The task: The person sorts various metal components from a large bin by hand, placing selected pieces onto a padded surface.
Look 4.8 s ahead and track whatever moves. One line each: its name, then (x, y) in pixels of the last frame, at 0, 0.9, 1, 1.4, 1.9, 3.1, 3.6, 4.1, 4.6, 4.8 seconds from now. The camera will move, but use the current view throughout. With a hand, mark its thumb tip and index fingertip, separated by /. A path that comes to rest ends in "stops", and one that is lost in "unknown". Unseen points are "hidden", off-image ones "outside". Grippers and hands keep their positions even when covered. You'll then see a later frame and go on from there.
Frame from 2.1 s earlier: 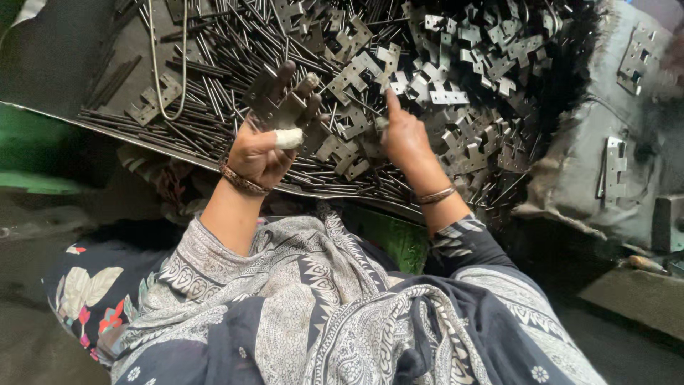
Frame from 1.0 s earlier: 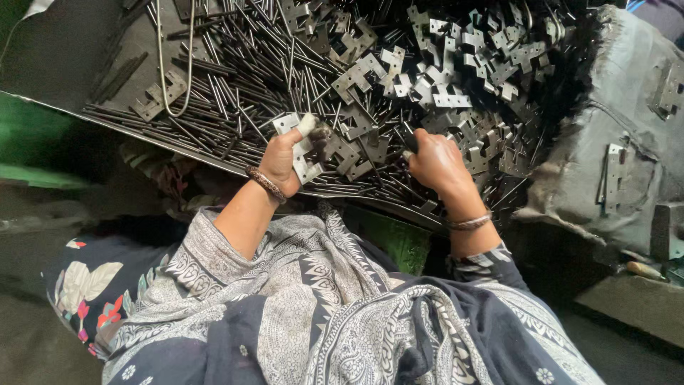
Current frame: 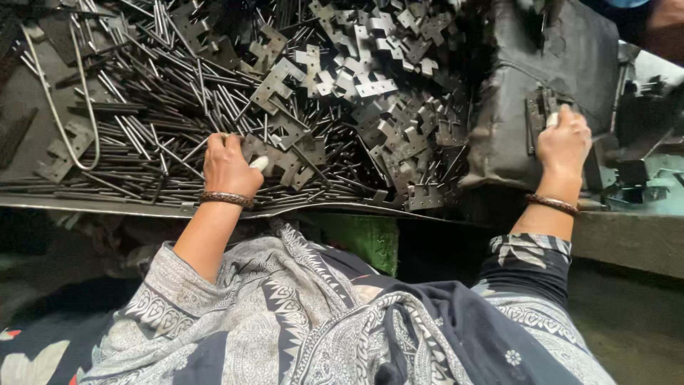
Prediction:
notched steel hinge leaf: (543, 115) (535, 137) (535, 137) (535, 137) (535, 137) hidden hidden hidden hidden hidden
notched steel hinge leaf: (556, 112) (545, 138) (545, 138) (545, 138) (545, 138) hidden hidden hidden hidden hidden
notched steel hinge leaf: hidden (131, 161) (146, 161) (111, 173) (85, 167) (171, 186) (165, 201) (186, 206) (550, 97) (545, 101)
notched steel hinge leaf: hidden hidden hidden hidden hidden (346, 127) (402, 99) (244, 192) (554, 93) (552, 99)
left hand: (255, 166)/(233, 139) (210, 125)/(198, 108) (209, 141)/(199, 131) (192, 137)/(191, 127) (115, 131)/(124, 114) (233, 159)/(234, 149) (235, 162)/(237, 147) (263, 156)/(282, 145) (263, 162)/(242, 142) (264, 157)/(244, 147)
right hand: (554, 118)/(558, 110) (359, 127)/(370, 97) (363, 129)/(372, 98) (380, 138)/(381, 125) (368, 142)/(368, 133) (387, 117)/(380, 114) (431, 93)/(434, 68) (292, 196)/(274, 149) (555, 107)/(577, 80) (511, 103)/(523, 81)

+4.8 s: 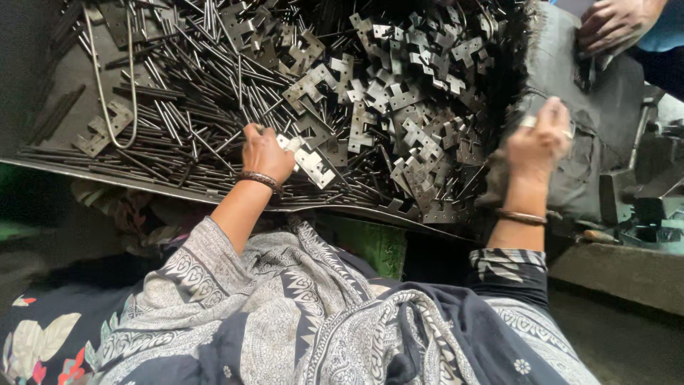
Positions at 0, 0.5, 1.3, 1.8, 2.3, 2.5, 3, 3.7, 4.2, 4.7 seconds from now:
notched steel hinge leaf: (570, 123) (555, 125) stops
notched steel hinge leaf: (577, 124) (572, 138) (572, 138) (572, 138) (572, 138) (572, 138) hidden hidden hidden hidden
notched steel hinge leaf: (308, 161) (277, 116) (356, 179) (311, 145) (489, 119) (482, 125) (515, 132) (566, 142) stops
notched steel hinge leaf: hidden (418, 119) (418, 119) (366, 125) (498, 106) (490, 117) (522, 128) (572, 144) stops
wide steel hinge: hidden hidden (303, 137) (307, 132) (312, 127) (316, 123) (222, 129) (201, 97) outside outside
left hand: (288, 151)/(270, 139) (271, 119)/(263, 105) (346, 178)/(346, 181) (312, 130)/(325, 119) (330, 176)/(318, 162) (320, 165)/(316, 163) (173, 112)/(224, 104) (150, 78)/(192, 61) (156, 90)/(127, 73) (170, 107)/(137, 83)
right hand: (533, 126)/(547, 107) (415, 139)/(425, 123) (423, 139)/(423, 116) (375, 153)/(377, 120) (503, 140)/(496, 113) (497, 143)/(496, 119) (565, 139)/(592, 116) (258, 124)/(245, 115) outside outside

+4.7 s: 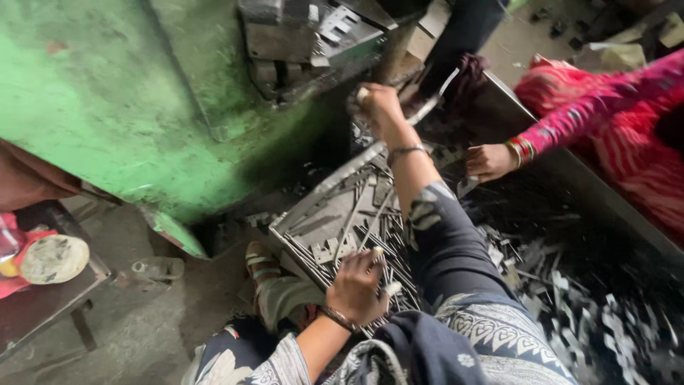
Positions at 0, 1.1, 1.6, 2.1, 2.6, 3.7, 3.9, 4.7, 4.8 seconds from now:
notched steel hinge leaf: hidden (489, 282) (478, 303) (475, 297) (490, 344) outside (505, 357) outside outside
notched steel hinge leaf: hidden hidden (575, 334) outside outside outside outside outside outside
left hand: (393, 288)/(381, 263) (469, 292)/(475, 275) (467, 312)/(475, 298) (471, 317)/(489, 278) (487, 328)/(484, 329) (491, 345)/(524, 368) outside/(527, 370) outside/(536, 374) outside/(531, 357)
right hand: (360, 95)/(354, 81) outside (587, 364)/(568, 328) outside outside outside outside outside outside

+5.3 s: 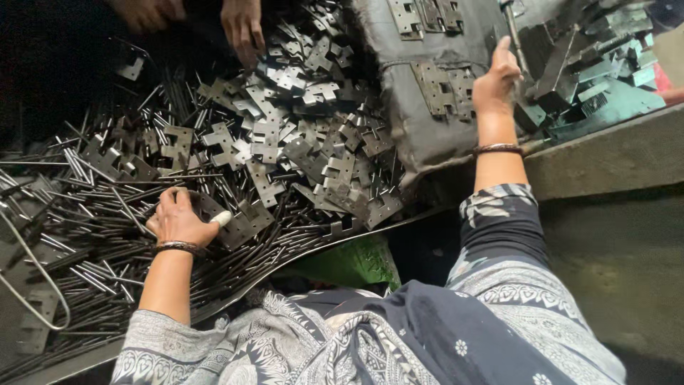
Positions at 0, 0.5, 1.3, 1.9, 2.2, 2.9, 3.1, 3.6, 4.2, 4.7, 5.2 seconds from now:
notched steel hinge leaf: (364, 131) (456, 91) (456, 91) (456, 91) (456, 91) hidden hidden hidden hidden hidden hidden
notched steel hinge leaf: (205, 211) (223, 222) (181, 232) (120, 235) (178, 236) (474, 75) (456, 67) (407, 72) stops
notched steel hinge leaf: hidden (285, 136) (248, 179) (233, 175) (189, 237) (480, 74) (462, 66) (412, 71) stops
notched steel hinge leaf: hidden hidden hidden hidden hidden (252, 202) (247, 200) (228, 222) (143, 216) (175, 206) (128, 240)
left hand: (220, 219)/(186, 193) (221, 221)/(233, 213) (208, 221)/(207, 207) (143, 188)/(154, 182) (207, 200)/(224, 185) (247, 224)/(249, 178) (238, 215)/(247, 193) (218, 223)/(223, 217) (172, 223)/(152, 196) (193, 207)/(183, 205) (135, 219)/(134, 209)
right hand: (500, 69)/(508, 36) (308, 133)/(304, 110) (298, 156)/(289, 148) (284, 152)/(265, 142) (248, 224)/(216, 189) (482, 48)/(495, 11) (461, 44)/(465, 29) (272, 148)/(241, 126) (277, 143)/(244, 140) (286, 147)/(238, 138) (264, 142)/(236, 106)

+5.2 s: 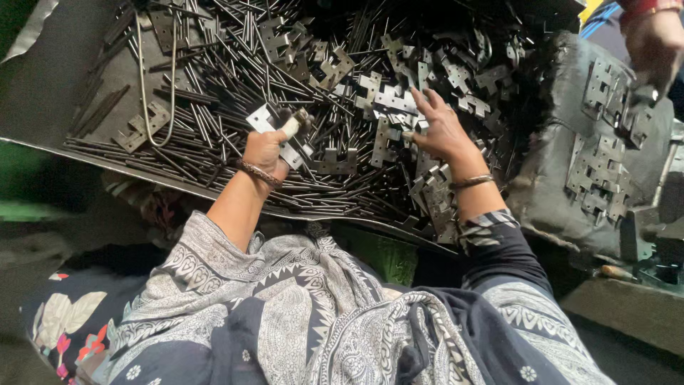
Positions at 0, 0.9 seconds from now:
notched steel hinge leaf: (275, 136) (308, 159)
notched steel hinge leaf: (398, 99) (329, 144)
left hand: (293, 124)/(295, 116) (300, 139)/(319, 129)
right hand: (413, 134)/(416, 93) (357, 150)/(335, 123)

